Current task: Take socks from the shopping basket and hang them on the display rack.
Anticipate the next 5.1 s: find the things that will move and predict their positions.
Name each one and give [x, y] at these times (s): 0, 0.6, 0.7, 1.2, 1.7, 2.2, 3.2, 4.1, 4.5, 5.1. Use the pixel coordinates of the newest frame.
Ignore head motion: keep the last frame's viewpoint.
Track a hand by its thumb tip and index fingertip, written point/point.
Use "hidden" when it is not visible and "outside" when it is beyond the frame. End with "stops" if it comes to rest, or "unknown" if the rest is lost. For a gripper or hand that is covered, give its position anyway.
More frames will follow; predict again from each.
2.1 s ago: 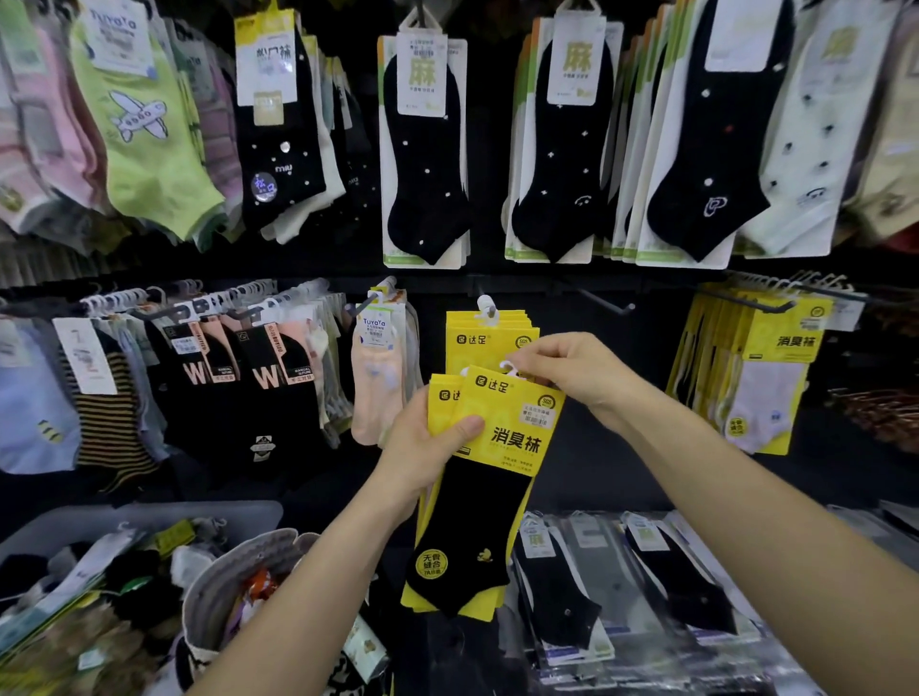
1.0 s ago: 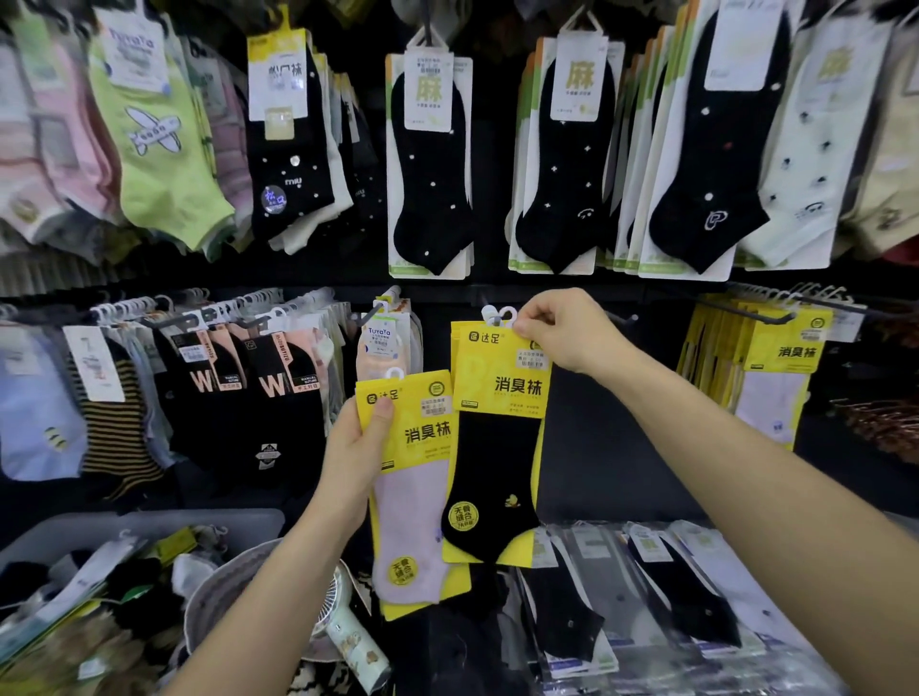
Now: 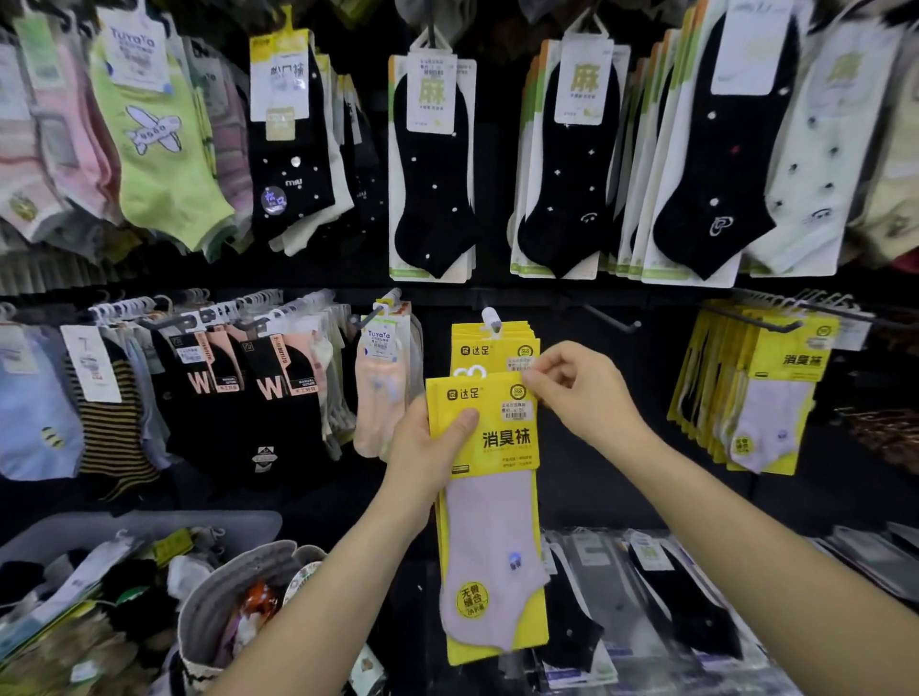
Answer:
lilac socks on yellow card: [491, 509] [494, 445] [485, 447] [500, 437] hidden hidden hidden hidden hidden hidden
gray socks on yellow card: hidden [420, 489] [403, 489] [412, 481] [508, 441] [488, 424] stops
left hand: [476, 409]/[470, 395] [408, 391]/[424, 390] [385, 391]/[399, 396] [413, 382]/[424, 391] [474, 374]/[474, 375] [475, 366]/[453, 349] outside/[454, 671] outside outside outside
right hand: [519, 368]/[528, 372] [509, 310]/[507, 322] [496, 313]/[495, 324] [477, 326]/[479, 339] [511, 305]/[511, 319] [512, 350]/[538, 323] outside outside outside outside

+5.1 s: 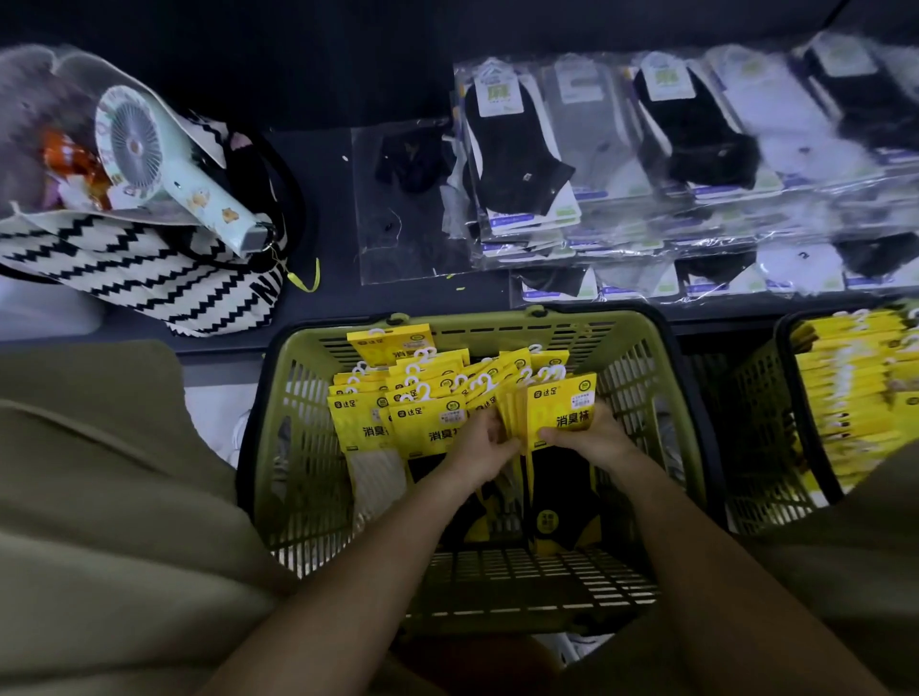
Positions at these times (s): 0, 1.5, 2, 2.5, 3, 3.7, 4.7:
black socks on yellow card: [563, 462] [431, 295] outside hidden hidden hidden hidden
left hand: [518, 440]/[504, 413] [401, 222]/[386, 190] unknown
right hand: [537, 434]/[561, 407] [437, 203]/[451, 185] unknown

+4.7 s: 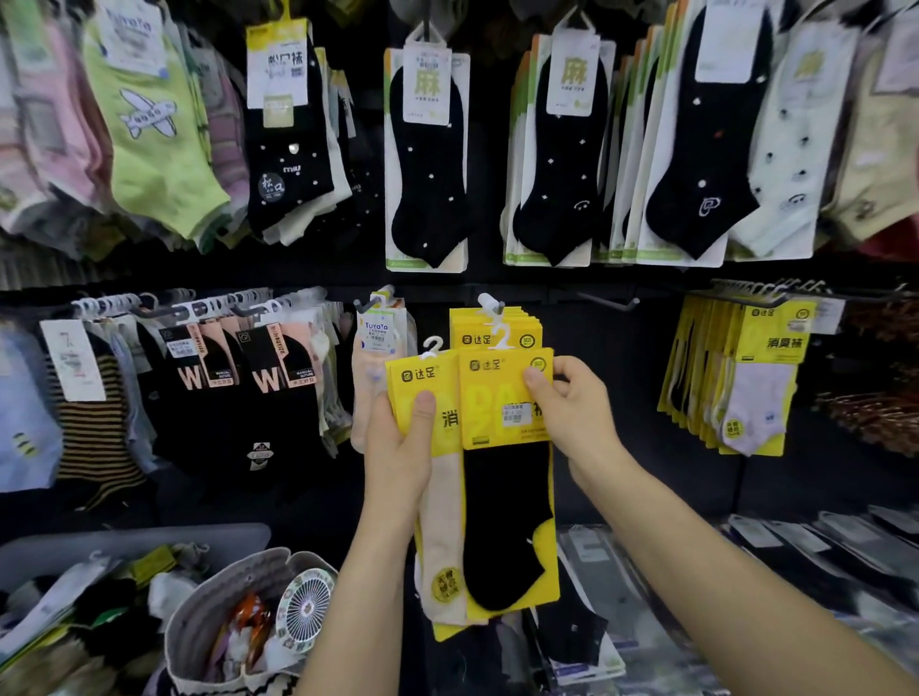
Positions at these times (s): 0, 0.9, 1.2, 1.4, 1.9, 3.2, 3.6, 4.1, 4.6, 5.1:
plain black socks on yellow card: [507, 476] [505, 335] [505, 335] [505, 335] [505, 335] hidden hidden hidden hidden hidden
cream socks on yellow card: [438, 491] [453, 466] [511, 491] [521, 475] [508, 485] [487, 441] [491, 424] [491, 424] [491, 424] hidden
lilac socks on yellow card: hidden hidden [447, 508] [447, 492] [434, 498] [408, 491] [376, 486] [453, 497] [486, 476] [493, 429]
white butterfly socks on yellow card: hidden hidden hidden hidden hidden hidden hidden hidden [419, 388] [385, 480]
left hand: [418, 385]/[422, 376] [432, 357]/[434, 353] [440, 385]/[447, 367] [421, 388]/[426, 387] [408, 392]/[411, 390] [383, 395]/[381, 393] [358, 384]/[349, 392] [445, 400]/[436, 396] [431, 396]/[431, 402] [349, 383]/[350, 392]
right hand: [533, 364]/[534, 369] [478, 366]/[503, 360] [507, 368]/[519, 370] [530, 359]/[533, 355] [513, 357]/[515, 358] [493, 294]/[499, 312] [510, 307]/[519, 317] [475, 346]/[489, 342] [515, 319]/[515, 327] [502, 288]/[500, 295]

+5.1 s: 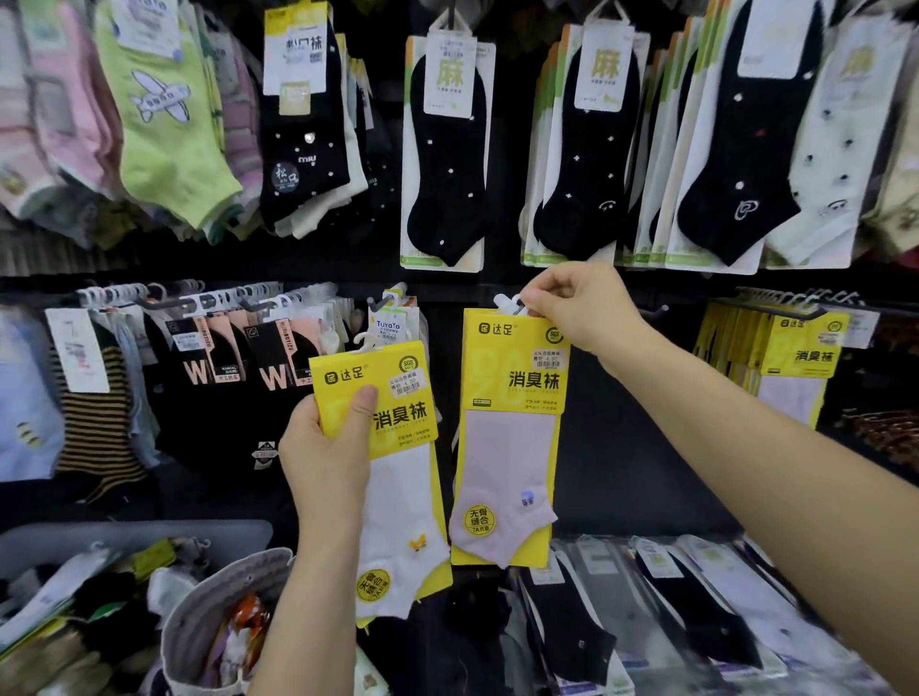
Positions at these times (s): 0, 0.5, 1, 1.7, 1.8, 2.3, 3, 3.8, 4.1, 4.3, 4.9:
lilac socks on yellow card: [508, 438] [521, 436] [493, 333] hidden hidden hidden hidden hidden hidden hidden hidden
white butterfly socks on yellow card: [391, 481] [441, 490] [511, 483] [515, 441] [515, 437] [494, 446] [485, 374] stops
left hand: [360, 384]/[361, 394] [429, 391]/[426, 399] [500, 405]/[484, 402] [480, 429]/[469, 440] [480, 427]/[459, 429] [483, 344]/[464, 319] [444, 575]/[434, 557] outside outside outside outside
right hand: [523, 289]/[521, 297] [529, 290]/[525, 296] [528, 325]/[530, 342] [530, 322]/[548, 314] [536, 345]/[559, 329] [521, 356]/[534, 324] [558, 582]/[562, 547] outside outside outside outside

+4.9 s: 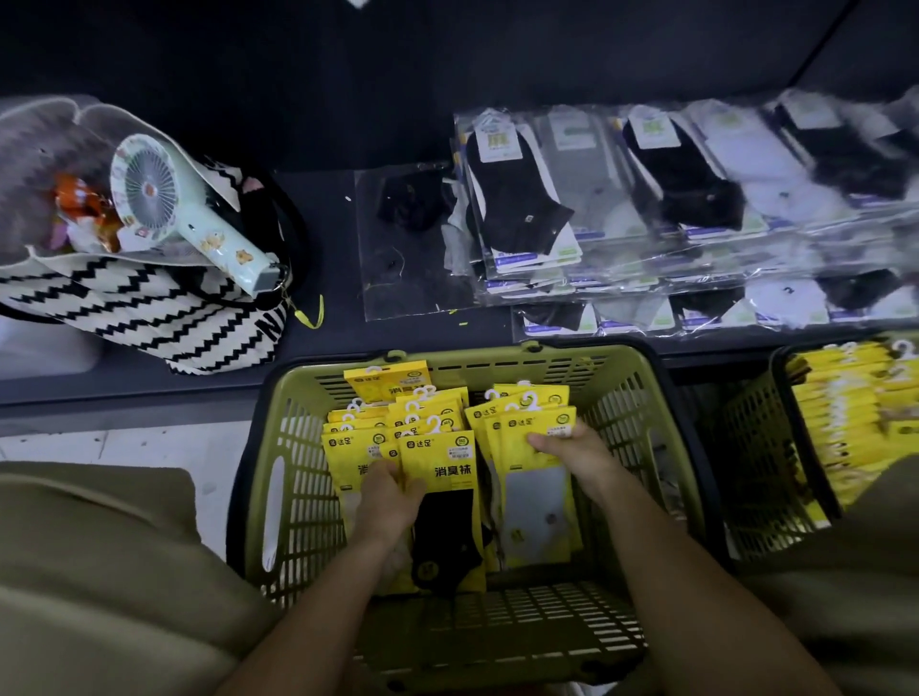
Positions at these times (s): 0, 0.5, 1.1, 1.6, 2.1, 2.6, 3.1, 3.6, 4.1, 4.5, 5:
gray socks on yellow card: [534, 488] [555, 502] [554, 510] [553, 459] [497, 284] outside outside outside hidden hidden hidden
left hand: [420, 476]/[406, 469] [518, 497]/[495, 473] [542, 480]/[512, 436] [549, 363]/[524, 313] [490, 44]/outside unknown
right hand: [525, 444]/[532, 427] [551, 466]/[558, 447] [557, 492]/[560, 451] [569, 354]/[606, 320] [514, 12]/[578, 8] unknown

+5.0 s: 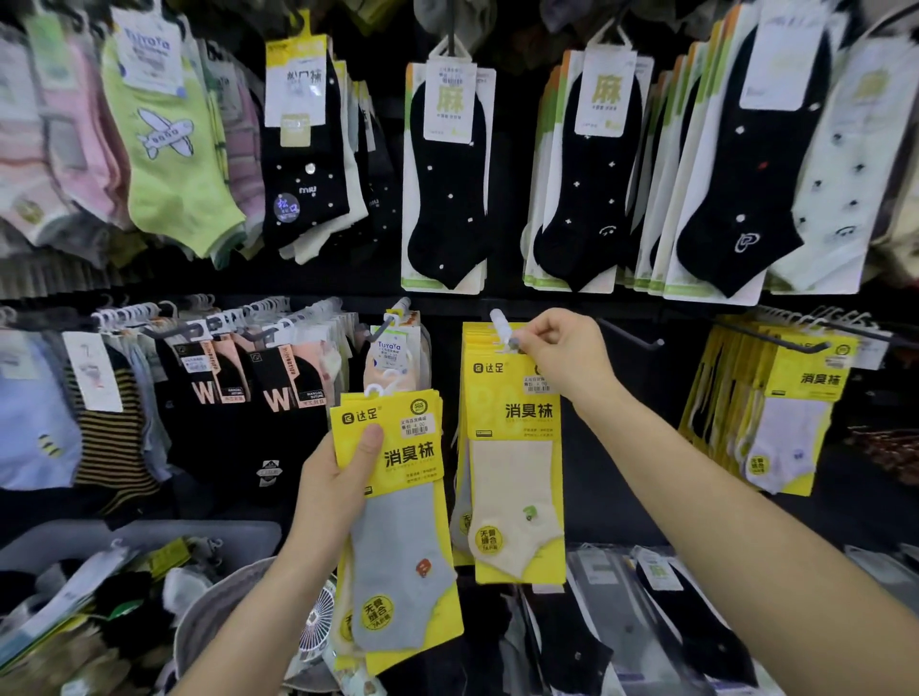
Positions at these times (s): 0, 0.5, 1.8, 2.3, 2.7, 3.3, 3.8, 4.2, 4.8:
cream socks on yellow card: [514, 462] [544, 496] hidden hidden hidden hidden hidden hidden hidden
gray socks on yellow card: [398, 519] [487, 527] [545, 494] [545, 494] [545, 494] [545, 494] [545, 494] [545, 494] hidden
cream socks on yellow card: hidden hidden [461, 527] [504, 515] [499, 487] [473, 477] [464, 468] [528, 460] [544, 485]
lilac socks on yellow card: hidden hidden hidden [451, 414] [437, 410] [393, 502] [365, 499] [372, 521] [471, 520]
left hand: [374, 425]/[388, 427] [464, 424]/[482, 418] [454, 429]/[467, 428] [493, 445]/[478, 420] [472, 428]/[466, 408] [388, 426]/[384, 421] [361, 425]/[358, 423] [367, 437]/[368, 438] [476, 441]/[477, 429]
right hand: [510, 332]/[514, 340] [471, 433]/[516, 412] [509, 393]/[535, 387] [527, 386]/[531, 396] [518, 332]/[522, 349] [509, 330]/[511, 339] [512, 328]/[507, 341] [509, 328]/[507, 340] [506, 352]/[509, 369]

